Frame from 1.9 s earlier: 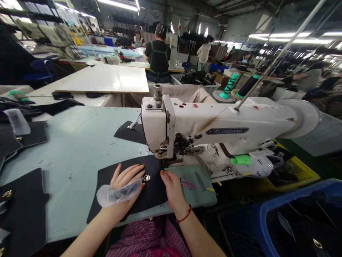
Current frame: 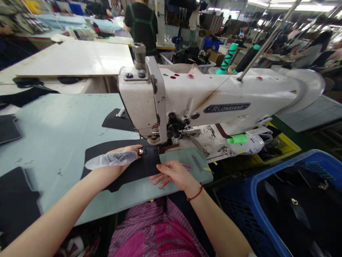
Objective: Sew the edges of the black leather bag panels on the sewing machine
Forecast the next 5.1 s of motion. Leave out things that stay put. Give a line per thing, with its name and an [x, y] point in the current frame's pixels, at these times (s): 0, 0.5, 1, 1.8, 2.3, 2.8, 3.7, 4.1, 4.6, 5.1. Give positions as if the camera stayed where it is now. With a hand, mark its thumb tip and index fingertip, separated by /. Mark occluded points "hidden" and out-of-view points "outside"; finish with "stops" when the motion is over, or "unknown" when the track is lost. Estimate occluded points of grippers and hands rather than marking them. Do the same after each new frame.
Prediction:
black leather bag panel with wrapped handle: [122, 164] [124, 164] [123, 164] [115, 163] [121, 154] [127, 144] [120, 152] stops
left hand: [139, 153]/[141, 146] [139, 157]/[142, 148] [137, 157]/[140, 149] [133, 155]/[139, 153] unknown
right hand: [158, 165]/[157, 175] [157, 167]/[155, 175] [157, 167]/[156, 178] [158, 163]/[157, 177] [156, 153]/[155, 168] [155, 147]/[155, 162] [155, 151]/[156, 160] [155, 149]/[157, 160] [150, 172]/[150, 180] [150, 178]/[150, 187]

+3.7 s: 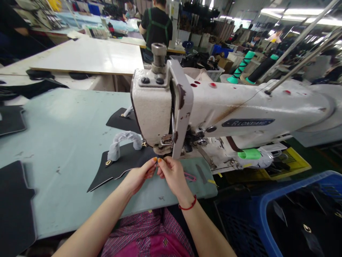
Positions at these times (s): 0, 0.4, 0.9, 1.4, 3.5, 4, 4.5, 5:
black leather bag panel with wrapped handle: [123, 162] [123, 162] [123, 162] [123, 162] [147, 204] [153, 203] [156, 193] [154, 205]
left hand: [156, 159]/[152, 171] [156, 157]/[152, 167] [155, 153]/[151, 161] [156, 152]/[152, 161] [158, 153]/[161, 149] [158, 152]/[159, 147] unknown
right hand: [159, 159]/[159, 169] [159, 157]/[160, 168] [151, 181]/[151, 190] [151, 188]/[150, 198] [156, 165]/[161, 177] [159, 163]/[164, 175] [161, 186]/[163, 195] [160, 190]/[160, 196]

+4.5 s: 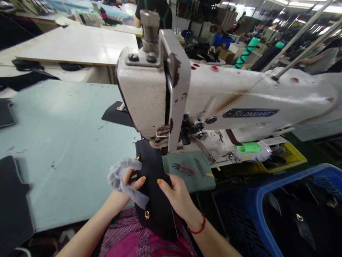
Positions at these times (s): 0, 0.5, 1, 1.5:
black leather bag panel with wrapped handle: [154, 187] [151, 199] [152, 203] [150, 189]
right hand: [159, 181]/[161, 189] [158, 184]/[158, 190] [160, 182]/[160, 192] [158, 167]/[159, 177]

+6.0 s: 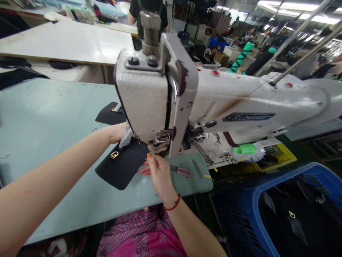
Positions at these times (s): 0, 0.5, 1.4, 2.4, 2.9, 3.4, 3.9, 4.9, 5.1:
black leather bag panel with wrapped handle: [127, 156] [134, 160] [141, 162] [142, 158] [143, 156] [145, 156] [146, 162] [146, 160] [145, 158]
right hand: [149, 153]/[143, 164] [150, 156]/[156, 169] [152, 160]/[158, 172] [153, 156]/[154, 168] [153, 155]/[156, 168] [163, 156]/[163, 159] [167, 150]/[166, 152] [166, 151]/[168, 157] [165, 151]/[166, 158]

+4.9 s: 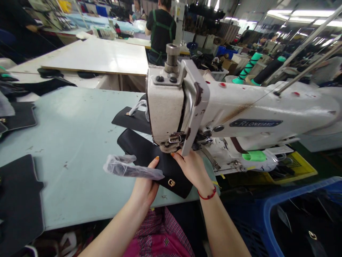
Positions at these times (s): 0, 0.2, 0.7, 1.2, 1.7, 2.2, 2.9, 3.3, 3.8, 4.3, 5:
black leather bag panel with wrapped handle: [155, 161] [155, 159] [153, 165] [152, 164] [150, 162] [150, 163] [150, 164] [148, 166] hidden hidden [151, 165]
left hand: [160, 160]/[161, 153] [158, 158]/[160, 151] [153, 153]/[156, 149] [149, 152]/[153, 150] [150, 152]/[154, 150] [151, 154]/[156, 151] [150, 156]/[154, 153] [148, 155]/[153, 154] unknown
right hand: [174, 154]/[175, 160] [174, 154]/[174, 161] [170, 158]/[168, 168] [169, 159]/[166, 167] [195, 152]/[189, 146] [190, 146]/[188, 145] [188, 146]/[186, 144] [193, 147]/[192, 144] [199, 153]/[198, 153] [193, 151]/[196, 147] [198, 148]/[193, 148]

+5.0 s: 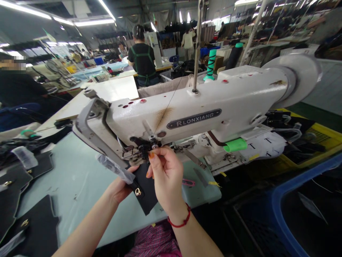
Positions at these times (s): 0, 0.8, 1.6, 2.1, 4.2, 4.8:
left hand: [140, 169]/[143, 168] [140, 169]/[146, 166] [140, 168]/[145, 167] [142, 167]/[146, 165] [142, 166]/[145, 160] [142, 166]/[145, 162]
right hand: [152, 155]/[150, 155] [156, 152]/[155, 153] [168, 155]/[166, 155] [209, 128]/[204, 127] [320, 86]/[304, 100] [326, 79]/[316, 76]

